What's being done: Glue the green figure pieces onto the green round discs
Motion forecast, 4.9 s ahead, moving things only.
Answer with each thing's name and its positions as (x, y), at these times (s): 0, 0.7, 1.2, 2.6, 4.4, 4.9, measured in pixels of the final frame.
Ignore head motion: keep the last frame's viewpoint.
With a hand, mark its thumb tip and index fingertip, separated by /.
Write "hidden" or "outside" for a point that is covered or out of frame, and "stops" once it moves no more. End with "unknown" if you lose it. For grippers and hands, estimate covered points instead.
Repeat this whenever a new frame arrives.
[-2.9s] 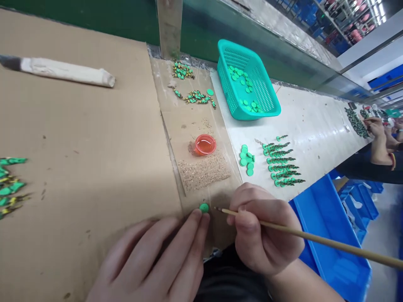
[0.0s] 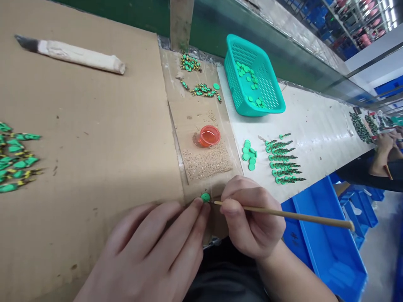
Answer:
wooden glue applicator stick: (281, 214) (291, 208) (262, 95) (274, 210) hidden (243, 240)
green round disc: (205, 197) (205, 198) (204, 197) (205, 197) hidden (197, 215)
left hand: (196, 242)/(207, 219) (197, 242)/(207, 218) (198, 231)/(208, 216) (198, 241)/(208, 219) unknown
right hand: (227, 203)/(227, 218) (235, 198)/(234, 213) (220, 106)/(227, 130) (226, 205)/(227, 218) unknown

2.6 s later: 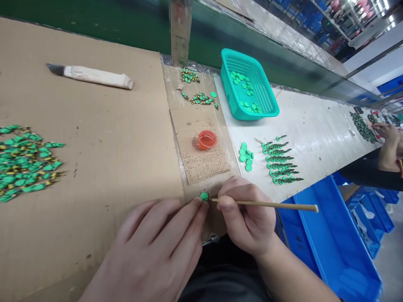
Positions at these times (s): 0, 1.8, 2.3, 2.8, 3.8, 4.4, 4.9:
wooden glue applicator stick: (263, 204) hidden (238, 234) (215, 247) (235, 228) outside hidden
green round disc: (205, 196) hidden (197, 211) stops

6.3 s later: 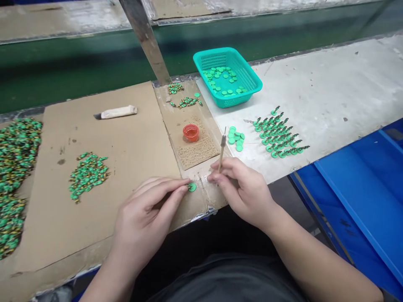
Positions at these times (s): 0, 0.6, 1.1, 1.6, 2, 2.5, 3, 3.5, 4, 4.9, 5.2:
wooden glue applicator stick: (222, 156) (227, 164) (224, 160) (216, 167) (214, 169) (211, 162) (203, 146) (198, 146) (204, 152) (221, 170) (215, 173)
green round disc: (192, 187) (194, 186) (196, 189) hidden hidden hidden (195, 190) (196, 190) (196, 190) (194, 196) hidden
green and gold figure piece: (189, 185) (194, 186) (198, 194) hidden hidden hidden (195, 192) hidden hidden (188, 200) hidden
left hand: (185, 187)/(191, 186) (188, 191)/(195, 188) (189, 191)/(194, 188) (188, 191)/(194, 189) (188, 191)/(195, 189) (188, 191)/(192, 191) (187, 189)/(192, 190) (187, 190)/(192, 191) (188, 189)/(192, 187) (188, 191)/(192, 191) (188, 193)/(190, 194)
right hand: (215, 176)/(210, 172) (215, 181)/(217, 185) (200, 182)/(208, 189) (192, 185)/(198, 193) (190, 188)/(195, 195) (190, 183)/(199, 194) (186, 178)/(196, 185) (184, 182)/(191, 188) (188, 178)/(196, 188) (189, 192)/(197, 198) (183, 194)/(188, 197)

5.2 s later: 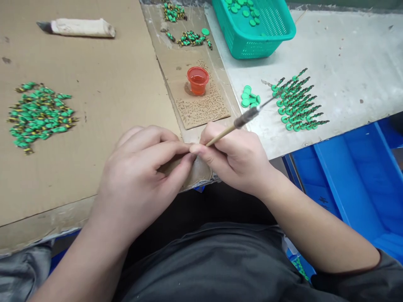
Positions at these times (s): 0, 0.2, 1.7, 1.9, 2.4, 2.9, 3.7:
wooden glue applicator stick: (232, 128) (236, 128) (272, 115) (267, 121) (273, 157) (310, 189) (340, 175)
green round disc: hidden hidden (197, 150) hidden hidden (329, 41) outside
green and gold figure piece: hidden hidden (193, 146) hidden hidden (333, 26) outside
left hand: (190, 153)/(192, 155) (190, 154)/(191, 157) (188, 147)/(188, 147) (122, 137)/(139, 140) unknown
right hand: (188, 150)/(192, 155) (189, 149)/(196, 158) (242, 123)/(241, 140) (239, 128)/(238, 146) (250, 162)/(243, 179) (300, 190)/(292, 203) (334, 187)/(331, 204)

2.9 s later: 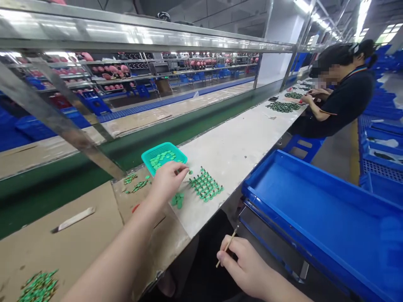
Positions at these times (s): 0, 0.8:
wooden glue applicator stick: (228, 245) (222, 231)
green round disc: (190, 172) (200, 167)
green and gold figure piece: (188, 169) (202, 165)
left hand: (190, 169)/(187, 173) (209, 197)/(206, 207)
right hand: (217, 252)/(222, 266) (215, 244)/(223, 256)

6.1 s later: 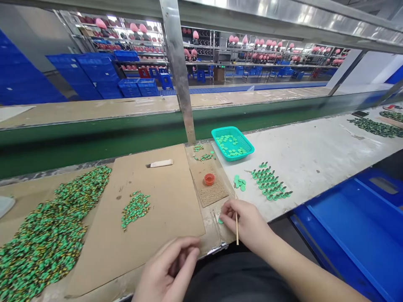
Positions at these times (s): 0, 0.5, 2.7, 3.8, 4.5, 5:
wooden glue applicator stick: (236, 218) (257, 205) (241, 173) (247, 205) (220, 162) (238, 169)
green round disc: (220, 221) (220, 216) (217, 215) (219, 214) (217, 213) (216, 212)
left hand: (198, 246)/(200, 242) (218, 216)/(218, 219) (214, 231)/(218, 221) (214, 236)/(220, 229) (215, 229)/(219, 221) (215, 229)/(219, 221)
right hand: (223, 214)/(223, 218) (241, 197)/(234, 194) (216, 183)/(217, 187) (221, 211)/(222, 214) (207, 172)/(210, 179) (214, 181)/(218, 186)

